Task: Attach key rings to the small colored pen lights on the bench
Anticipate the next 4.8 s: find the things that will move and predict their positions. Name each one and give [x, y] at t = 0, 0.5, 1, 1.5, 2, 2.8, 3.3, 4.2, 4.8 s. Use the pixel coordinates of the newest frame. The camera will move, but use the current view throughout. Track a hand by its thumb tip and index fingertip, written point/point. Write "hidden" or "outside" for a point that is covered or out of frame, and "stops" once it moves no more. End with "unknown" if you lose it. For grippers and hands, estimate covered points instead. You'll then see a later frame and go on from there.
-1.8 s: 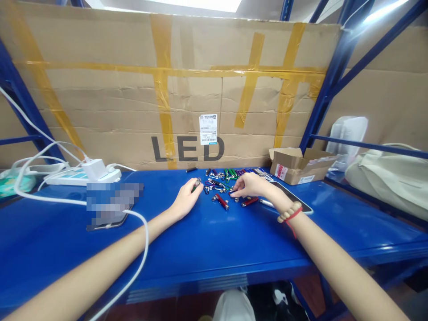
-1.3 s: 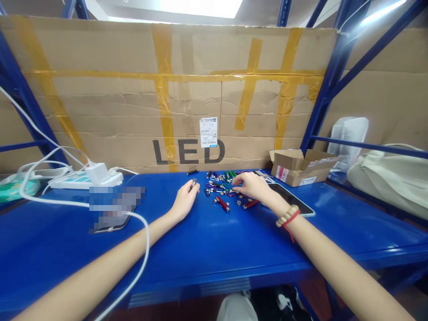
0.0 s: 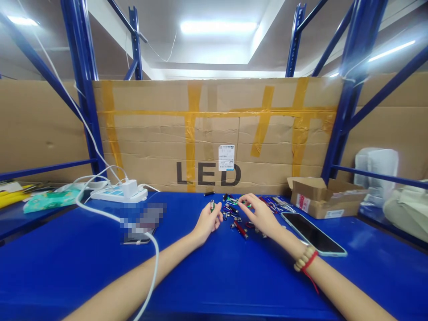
bunch of green pen lights: [213, 206] [214, 208] [218, 212] [217, 209] [216, 208] [216, 210] [222, 216] [225, 219] [242, 204]
left hand: [224, 201]/[219, 211] [228, 206]/[216, 212] [226, 213]/[220, 217] [226, 208]/[221, 216] [226, 208]/[219, 213] [226, 210]/[217, 217] [228, 217]/[221, 225] [223, 224]/[224, 227] [228, 219]/[225, 214]
right hand: [240, 203]/[238, 205] [232, 214]/[229, 208] [227, 224]/[224, 222] [226, 224]/[227, 218] [227, 218]/[223, 213] [233, 209]/[230, 211] [228, 212]/[223, 212] [228, 228]/[218, 210] [246, 197]/[243, 201]

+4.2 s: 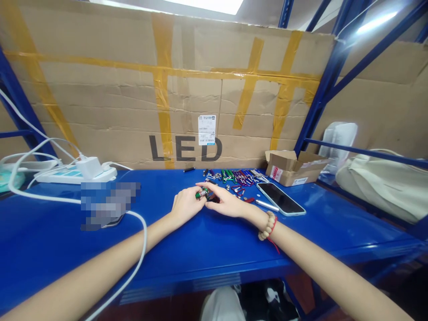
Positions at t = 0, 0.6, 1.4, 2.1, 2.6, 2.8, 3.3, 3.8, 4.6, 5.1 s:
bunch of green pen lights: [203, 193] [220, 178] [228, 176] hidden hidden hidden hidden hidden hidden hidden
left hand: [201, 198]/[202, 201] [206, 193]/[203, 189] [204, 196]/[206, 192] [201, 189]/[202, 185] [216, 172]/[221, 172] [224, 173]/[227, 174] [210, 176]/[213, 178] [188, 182]/[192, 181] [194, 187]/[199, 187] [194, 187]/[199, 188]
right hand: [205, 202]/[195, 185] [224, 171]/[222, 174] [231, 172]/[229, 175] [225, 170]/[222, 169] [229, 161]/[226, 165] [233, 160]/[230, 163] [226, 165]/[221, 169] [223, 174]/[219, 171] [221, 175]/[216, 168] [224, 177]/[220, 172]

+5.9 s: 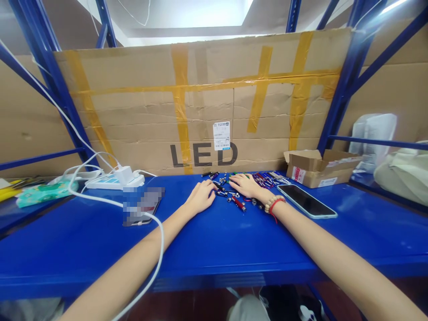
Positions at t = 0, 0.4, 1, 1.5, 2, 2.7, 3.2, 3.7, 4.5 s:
left hand: [213, 191]/[217, 192] [213, 191]/[217, 193] [211, 189]/[214, 190] [209, 188]/[212, 190] [210, 190]/[213, 191] [213, 184]/[213, 181] [211, 180]/[210, 184] [212, 185]/[213, 187] [213, 189]/[216, 189]
right hand: [230, 183]/[228, 180] [229, 183]/[228, 181] [228, 177]/[232, 181] [226, 189]/[228, 191] [225, 189]/[226, 188] [220, 184]/[222, 183] [230, 182]/[228, 182] [221, 193]/[218, 192] [219, 194]/[219, 193]

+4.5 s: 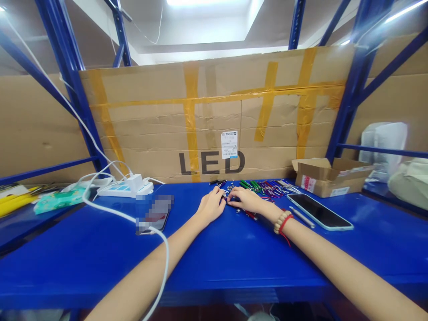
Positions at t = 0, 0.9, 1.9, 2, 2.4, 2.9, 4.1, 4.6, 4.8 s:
right hand: [229, 203]/[228, 202] [233, 201]/[232, 202] [228, 191]/[226, 192] [228, 191]/[226, 193] [226, 196]/[225, 194] [225, 198]/[225, 198] [239, 202]/[236, 203] stops

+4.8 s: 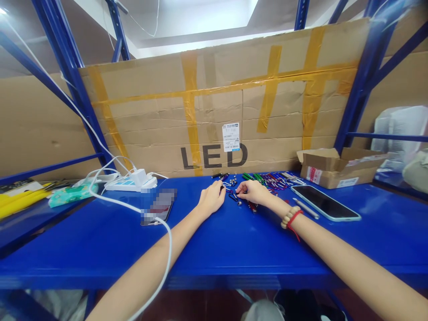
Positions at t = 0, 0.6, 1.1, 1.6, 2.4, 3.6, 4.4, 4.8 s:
blue pen light: [235, 192] [235, 187] [226, 187] [223, 188] hidden hidden hidden hidden
right hand: [239, 195]/[237, 194] [239, 192]/[236, 187] [230, 188]/[225, 183] [229, 192]/[220, 183] [244, 197]/[242, 197] [228, 187]/[227, 186] [234, 210]/[233, 203] [229, 205]/[232, 204]

